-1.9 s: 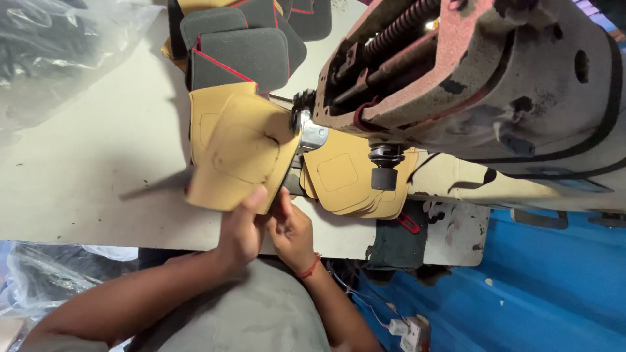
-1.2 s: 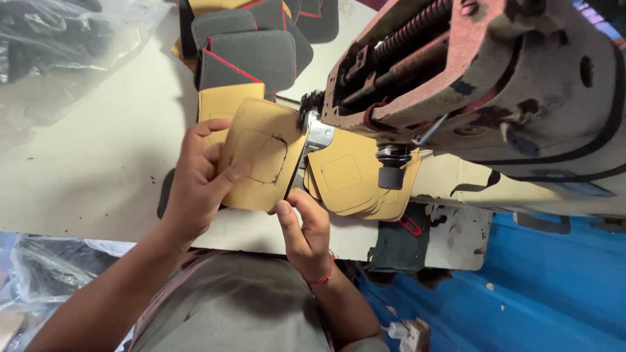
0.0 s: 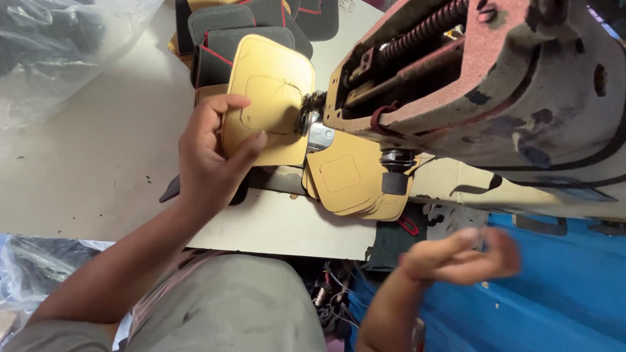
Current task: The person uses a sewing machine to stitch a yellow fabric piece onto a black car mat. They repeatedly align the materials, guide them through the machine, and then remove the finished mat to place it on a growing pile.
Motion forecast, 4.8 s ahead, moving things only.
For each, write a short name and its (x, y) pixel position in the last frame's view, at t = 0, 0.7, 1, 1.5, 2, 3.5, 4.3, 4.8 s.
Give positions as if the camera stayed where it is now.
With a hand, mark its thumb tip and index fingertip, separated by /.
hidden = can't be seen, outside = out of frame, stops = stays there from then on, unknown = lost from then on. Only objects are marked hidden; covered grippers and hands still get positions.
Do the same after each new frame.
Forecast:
yellow and black mat with dark stitching: (269, 101) (269, 78) (237, 88) stops
clear plastic bag of black pieces: (64, 49) (64, 49) (64, 49) (64, 49) (64, 49) (21, 97) outside outside
pile of gray mats with red trim: (235, 34) (235, 34) (235, 34) (235, 34) (235, 34) (235, 34) outside outside
left hand: (260, 135)/(244, 103) (258, 114)/(245, 83) (273, 182)/(260, 115) (258, 142)/(257, 127) (64, 151)/(15, 119) outside outside (266, 2)/(270, 7)
right hand: (474, 232)/(486, 228) (500, 220)/(523, 214) (494, 220)/(522, 217) (492, 214)/(524, 218) (487, 207)/(522, 208) (179, 45)/(187, 30) (190, 77)/(207, 43) (138, 83)/(156, 66)

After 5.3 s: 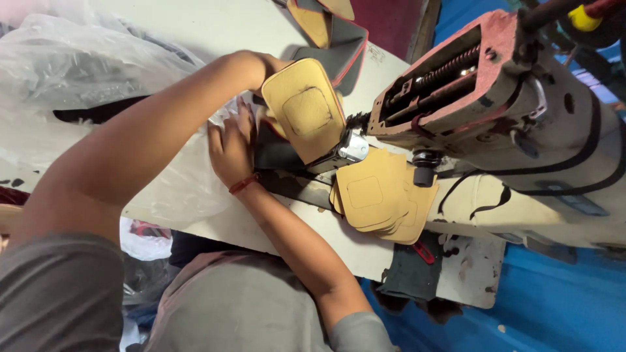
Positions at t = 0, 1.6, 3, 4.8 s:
clear plastic bag of black pieces: (103, 98) (113, 105) (128, 146) (157, 95)
pile of gray mats with red trim: (331, 44) (316, 42) (307, 51) (307, 51)
yellow-faced stitched mat: (274, 119) (328, 90) stops
left hand: (312, 74)/(316, 67) (322, 30)/(311, 33) (122, 117)/(98, 39) (104, 16)/(93, 20)
right hand: (210, 122)/(220, 117) (206, 132)/(212, 116) (202, 146)/(207, 133) (215, 140)/(227, 81)

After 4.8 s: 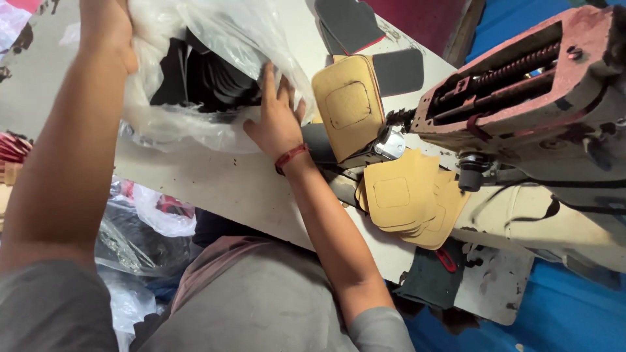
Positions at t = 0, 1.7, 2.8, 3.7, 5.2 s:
clear plastic bag of black pieces: (210, 73) (213, 93) (204, 113) stops
stack of black mat pieces: (223, 80) (255, 154) (316, 222) (387, 231) (333, 222)
single black mat piece: hidden hidden (173, 96) (251, 82) (272, 204)
left hand: outside (178, 36)/outside (163, 90)/(127, 63) (248, 82)/(236, 68) (266, 191)/(261, 184)
right hand: (249, 125)/(269, 65) (266, 185)/(287, 146) (335, 250)/(337, 217) (386, 263)/(404, 255) (313, 260)/(338, 219)

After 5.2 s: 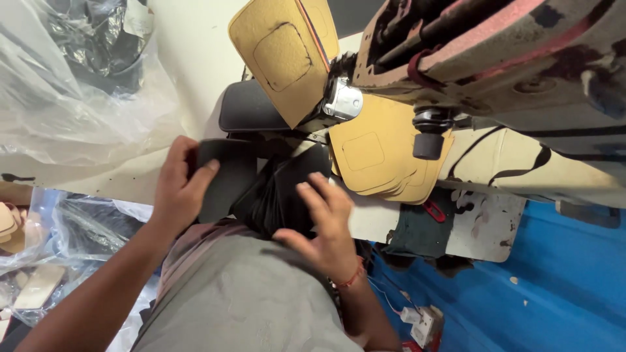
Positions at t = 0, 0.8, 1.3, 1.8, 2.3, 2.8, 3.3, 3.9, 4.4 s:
stack of black mat pieces: (284, 196) (291, 188) (311, 220) stops
single black mat piece: (225, 179) (213, 199) (297, 219) (308, 207) (300, 203) (297, 195) (270, 203) hidden hidden
yellow fabric piece: (364, 150) (364, 150) (364, 150) (364, 150) (375, 157) (423, 165) (315, 192) (307, 193) (297, 183)
left hand: (214, 165)/(207, 158) (207, 207)/(212, 188) (285, 238)/(299, 219) (305, 216)/(287, 161) (290, 195)/(293, 185) (287, 184)/(291, 171) (271, 171)/(296, 163) (274, 181)/(287, 158) (266, 171)/(279, 149)
right hand: (280, 237)/(300, 187) (314, 213)/(331, 181) (284, 261)/(317, 204) (365, 181)/(372, 169) (383, 156)/(393, 157) (450, 162)/(447, 160) (334, 205)/(344, 197) (325, 211)/(338, 203) (347, 176)/(343, 159)

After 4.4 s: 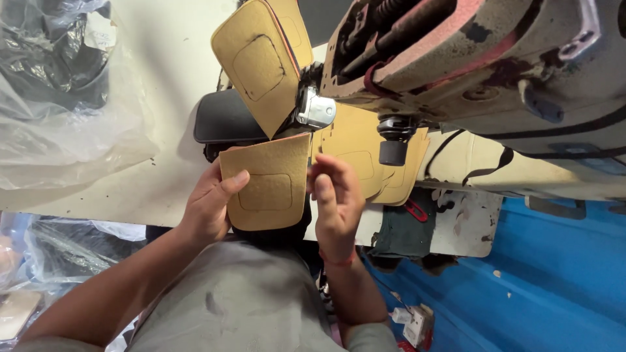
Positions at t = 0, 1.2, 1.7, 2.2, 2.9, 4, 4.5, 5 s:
single black mat piece: hidden hidden hidden hidden hidden (258, 188) (260, 154) (264, 118)
yellow fabric piece: (266, 186) (259, 156) (260, 152) (263, 145) (262, 142) (265, 129) (267, 93) (269, 58)
left hand: (242, 175)/(255, 154) (245, 132)/(257, 119) (244, 130)/(255, 115) (248, 125)/(260, 102) (246, 147)/(251, 108) (250, 152)/(267, 132) (256, 112)/(273, 98) (262, 78)/(277, 56)
right hand: (321, 177)/(316, 161) (308, 126)/(300, 130) (391, 171)/(393, 158) (494, 188)/(526, 187) (291, 199)/(300, 181) (296, 179)/(286, 179) (301, 145)/(290, 150) (273, 192)/(271, 186)

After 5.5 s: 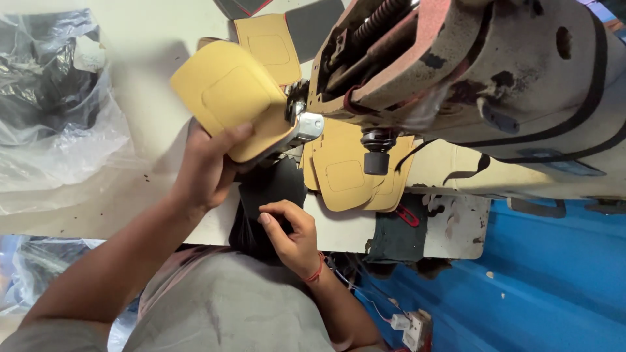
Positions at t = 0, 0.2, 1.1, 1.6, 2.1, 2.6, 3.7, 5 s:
yellow fabric piece: (233, 100) (233, 110) (237, 101) (230, 120) (250, 149) (252, 148) (256, 105) (203, 147)
left hand: (244, 125)/(250, 104) (246, 139)/(251, 121) (247, 122)/(254, 121) (245, 137)/(265, 142) (252, 271)/(265, 263) (239, 172)/(221, 138) (252, 130)/(230, 94) (261, 205)/(257, 170)
right hand: (263, 216)/(262, 210) (266, 220)/(264, 214) (262, 221)/(261, 215) (261, 223)/(261, 217) (289, 215)/(286, 201) (281, 195)/(273, 192) (331, 184)/(326, 175) (331, 188)/(367, 174)

